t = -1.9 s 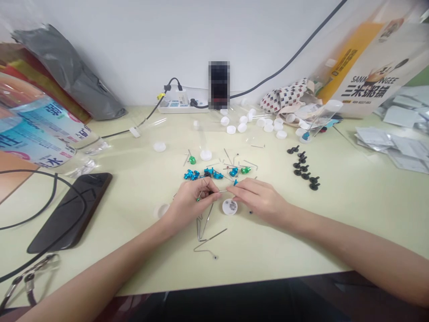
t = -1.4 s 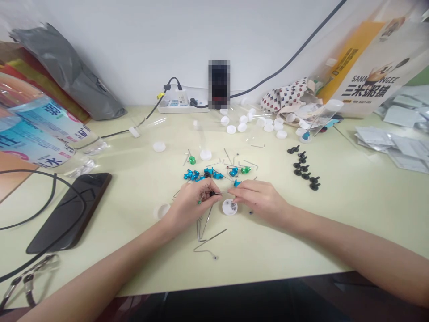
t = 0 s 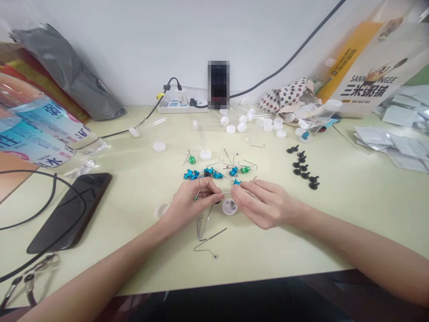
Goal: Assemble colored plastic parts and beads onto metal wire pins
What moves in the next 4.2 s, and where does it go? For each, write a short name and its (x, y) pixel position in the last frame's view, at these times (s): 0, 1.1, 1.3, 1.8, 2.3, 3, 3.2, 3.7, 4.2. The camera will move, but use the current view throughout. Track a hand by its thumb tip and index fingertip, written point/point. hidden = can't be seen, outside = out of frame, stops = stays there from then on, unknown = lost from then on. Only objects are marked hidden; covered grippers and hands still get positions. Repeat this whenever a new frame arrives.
right hand: (240, 204)/(240, 200) (240, 202)/(234, 199) (240, 196)/(231, 191) (242, 197)/(231, 191) (241, 198)/(231, 192) (235, 203)/(236, 202) (237, 201)/(232, 193) (241, 201)/(239, 200) (239, 201)/(233, 197)

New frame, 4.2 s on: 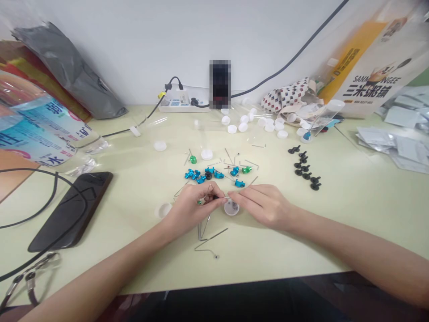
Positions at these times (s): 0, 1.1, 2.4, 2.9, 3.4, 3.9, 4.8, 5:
bent wire assembly with green and black parts: (204, 199) (203, 197) (209, 189) (200, 178) (200, 173) (225, 181) (275, 154) (273, 149)
small metal hex key: (227, 197) (227, 194) (228, 189) (240, 177) (246, 185) hidden hidden hidden
left hand: (225, 200)/(224, 203) (222, 198)/(221, 198) (224, 194)/(218, 190) (204, 169)/(204, 177) (202, 169)/(207, 182) (221, 180)/(232, 188) (255, 135)/(252, 127) (255, 132)/(252, 124)
right hand: (240, 201)/(235, 197) (241, 200)/(234, 194) (239, 193)/(236, 191) (245, 179)/(250, 183) (248, 175)/(257, 179) (243, 186)/(234, 175) (278, 142)/(268, 151) (268, 147)/(265, 154)

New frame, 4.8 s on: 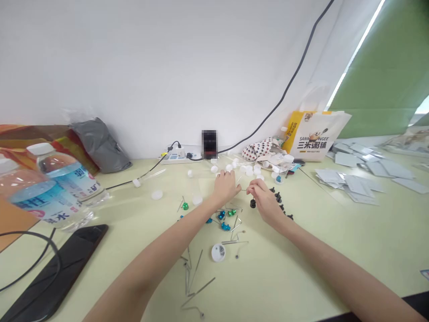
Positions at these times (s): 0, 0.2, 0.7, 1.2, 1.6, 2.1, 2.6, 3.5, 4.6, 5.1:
bent wire assembly with green and black parts: (253, 199) (253, 194) (249, 194) (224, 196) (210, 215) (206, 220) (207, 225) hidden hidden hidden
clear plastic tube: (228, 182) (228, 181) (201, 198) (201, 224) (202, 226) (202, 228) (203, 229) (203, 227) (204, 233) (208, 234)
left hand: (239, 182)/(236, 175) (239, 179)/(236, 172) (207, 196)/(202, 191) (214, 227)/(206, 220) (216, 229)/(208, 219) (217, 231)/(210, 222) (217, 228)/(209, 219) (174, 306)/(172, 277) unknown
right hand: (253, 189)/(248, 196) (248, 193)/(247, 197) (249, 196)/(248, 199) (242, 173)/(237, 185) (229, 201)/(220, 213) (222, 210)/(212, 221) (214, 211)/(208, 228) (208, 223)/(208, 229) (205, 229)/(205, 229) (208, 228)/(207, 227)

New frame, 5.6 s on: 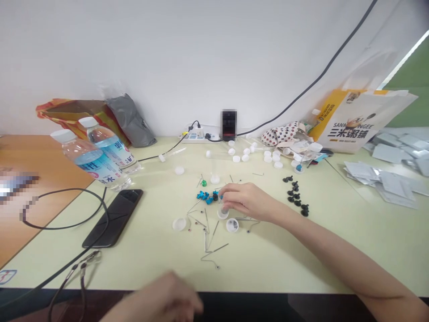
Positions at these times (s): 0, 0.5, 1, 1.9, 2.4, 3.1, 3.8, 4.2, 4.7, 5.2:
small metal hex key: hidden hidden hidden (237, 187) (222, 187) hidden hidden hidden hidden hidden
clear plastic tube: (223, 208) (220, 199) (219, 202) (218, 202) (222, 198) (228, 203) (219, 188) (226, 190) (228, 193) (228, 195)
white tube cap: (278, 165) (278, 165) (278, 165) (278, 165) (278, 165) (278, 165) (275, 164) (237, 176) (238, 182) (237, 185)
right hand: (224, 205)/(226, 208) (226, 203)/(223, 195) unknown

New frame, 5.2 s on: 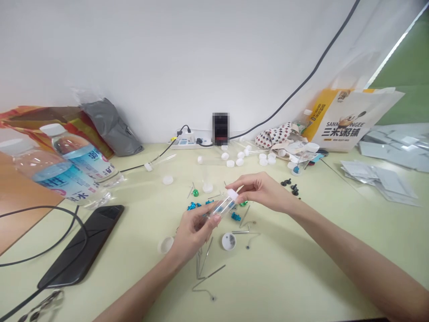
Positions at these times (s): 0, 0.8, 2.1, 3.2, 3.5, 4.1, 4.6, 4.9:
clear plastic tube: (223, 207) (268, 159) (283, 152) stops
white tube cap: (232, 195) (277, 147) (291, 144) stops
blue plastic part: (236, 216) (236, 216) (236, 216) (238, 218) (233, 218) (223, 213) (232, 224) (231, 228)
black plastic part: (286, 182) (286, 182) (286, 182) (272, 186) (263, 189) (257, 208) (250, 228) (245, 227)
left hand: (220, 217)/(224, 203) (214, 211)/(214, 196) (218, 215)/(219, 200) (232, 218)/(242, 218) (231, 223)/(235, 225) (222, 212)/(225, 210) (232, 230)/(235, 221) (233, 235)/(233, 228)
right hand: (237, 202)/(227, 191) (273, 152)/(272, 142) (287, 148)/(286, 139) (270, 185)/(271, 179) (264, 185)/(266, 187) (250, 223)/(250, 228) (251, 237)/(243, 223) (252, 235)/(244, 227)

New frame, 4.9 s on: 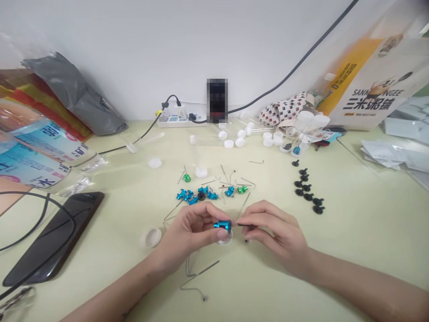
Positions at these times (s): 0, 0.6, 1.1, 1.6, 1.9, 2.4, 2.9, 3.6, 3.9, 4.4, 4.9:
blue plastic part: (223, 227) (216, 217) (218, 211) (221, 210) (231, 207) (228, 223) (230, 228) (231, 236) stops
black plastic part: (243, 224) (247, 218) (242, 217) (240, 213) (244, 210) (244, 224) (243, 230) (244, 236) stops
left hand: (226, 233)/(227, 224) (224, 222)/(223, 217) (218, 209)/(225, 208) (228, 215)/(229, 206) (236, 214)/(238, 205) (233, 232)/(236, 219) (236, 239)/(238, 226) (234, 247)/(239, 231) stops
right hand: (251, 233)/(241, 224) (252, 225)/(247, 218) (246, 224)/(242, 217) (244, 223)/(241, 213) (248, 219)/(245, 209) (250, 233)/(247, 221) (252, 240)/(246, 230) (252, 246)/(244, 238) (252, 247)/(244, 237) (250, 247)/(245, 233) (249, 246)/(246, 233)

